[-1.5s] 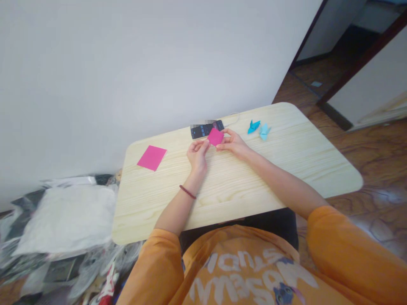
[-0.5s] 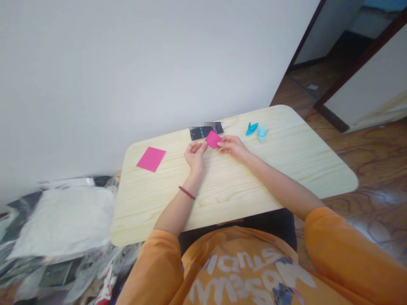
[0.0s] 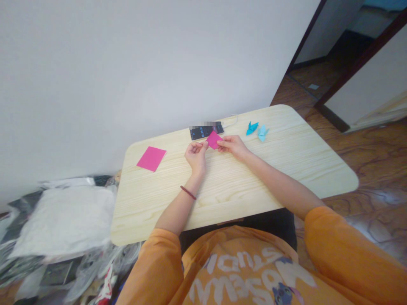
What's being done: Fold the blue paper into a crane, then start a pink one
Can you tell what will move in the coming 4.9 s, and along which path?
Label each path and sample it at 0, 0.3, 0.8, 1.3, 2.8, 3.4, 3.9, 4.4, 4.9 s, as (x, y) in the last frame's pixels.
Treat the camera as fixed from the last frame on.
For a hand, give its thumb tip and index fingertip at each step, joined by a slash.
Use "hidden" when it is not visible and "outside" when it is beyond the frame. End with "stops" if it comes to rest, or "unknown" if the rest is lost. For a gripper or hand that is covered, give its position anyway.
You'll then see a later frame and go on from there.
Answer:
left hand: (209, 142)/(201, 147) (207, 141)/(199, 147) (207, 141)/(199, 147) (206, 139)/(203, 139) (214, 145)/(206, 139) (213, 143)/(206, 142) (216, 144)/(209, 142) (215, 143)/(207, 140) (208, 143)/(198, 137)

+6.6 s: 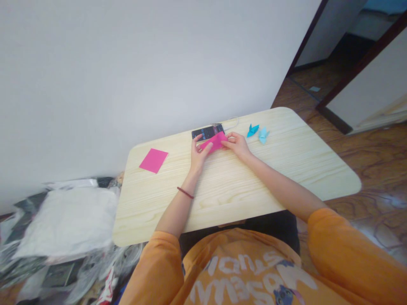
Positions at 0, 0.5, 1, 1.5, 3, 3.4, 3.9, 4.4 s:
left hand: (211, 143)/(202, 135) (217, 148)/(199, 136) (211, 145)/(194, 135) (199, 139)/(196, 136) (214, 152)/(211, 144) (217, 147)/(214, 146) (218, 150)/(211, 146) (217, 149)/(210, 142)

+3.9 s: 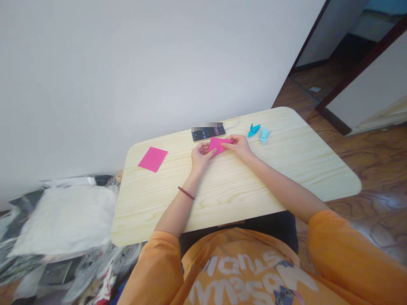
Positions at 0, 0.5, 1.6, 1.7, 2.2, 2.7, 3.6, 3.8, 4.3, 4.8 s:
left hand: (218, 149)/(211, 145) (217, 148)/(210, 141) (214, 145)/(209, 139) (214, 145)/(210, 140) (211, 143)/(207, 139) (209, 141)/(203, 138) (208, 141)/(201, 137) (211, 142)/(203, 137) (210, 142)/(202, 138) (208, 142)/(200, 139)
right hand: (218, 144)/(226, 145) (219, 145)/(226, 145) (219, 144)/(226, 146) (219, 145)/(226, 145) (218, 146)/(222, 134) (216, 148)/(219, 139) (221, 138)/(221, 142) (221, 140)/(224, 139) (224, 134)/(226, 137) (228, 130)/(227, 136)

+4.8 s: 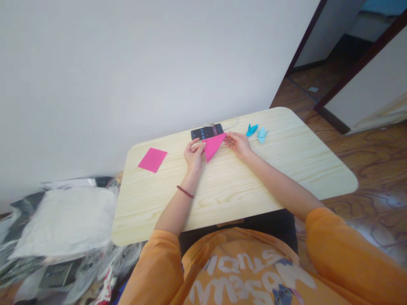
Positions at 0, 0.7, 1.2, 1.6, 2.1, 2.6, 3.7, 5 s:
creased pink origami paper: (212, 145) (211, 141) (212, 141) (211, 137) (209, 135) (205, 135) (214, 139) (212, 144)
left hand: (207, 142)/(199, 139) (204, 140)/(196, 142) (205, 139)/(197, 143) (204, 139)/(197, 143) (203, 139)/(194, 148) (200, 140)/(193, 149) (205, 138)/(200, 141) (209, 143)/(199, 138)
right hand: (226, 130)/(226, 136) (212, 141)/(217, 150) (212, 143)/(217, 151) (213, 142)/(217, 151) (212, 143)/(218, 150) (212, 142)/(218, 149) (217, 138)/(221, 142) (213, 143)/(215, 136)

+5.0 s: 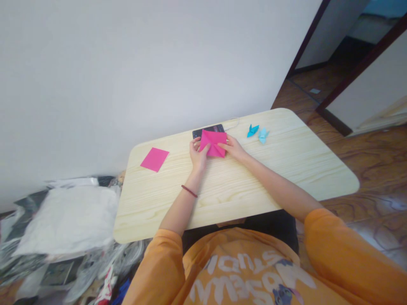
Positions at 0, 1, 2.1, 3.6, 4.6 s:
left hand: (211, 144)/(200, 139) (210, 146)/(207, 140) (218, 146)/(212, 140) (214, 145)/(210, 142) (209, 140)/(204, 140)
right hand: (215, 144)/(217, 137) (221, 151)/(213, 147) (219, 149)/(224, 149) (218, 148)/(225, 147) (215, 150)/(218, 140)

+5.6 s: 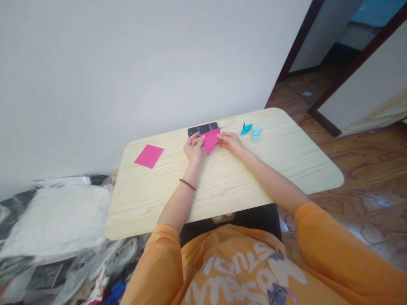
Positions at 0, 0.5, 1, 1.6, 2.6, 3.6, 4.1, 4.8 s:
creased pink origami paper: (211, 140) (213, 141) (214, 142) (214, 141) (211, 135) (206, 132) (213, 136) (208, 138)
right hand: (215, 136)/(217, 138) (218, 129)/(219, 134) (223, 130)/(222, 131) (219, 128)/(221, 140) (208, 140)/(209, 144) (212, 135)/(220, 147) (214, 136)/(221, 136) (209, 148)/(212, 131)

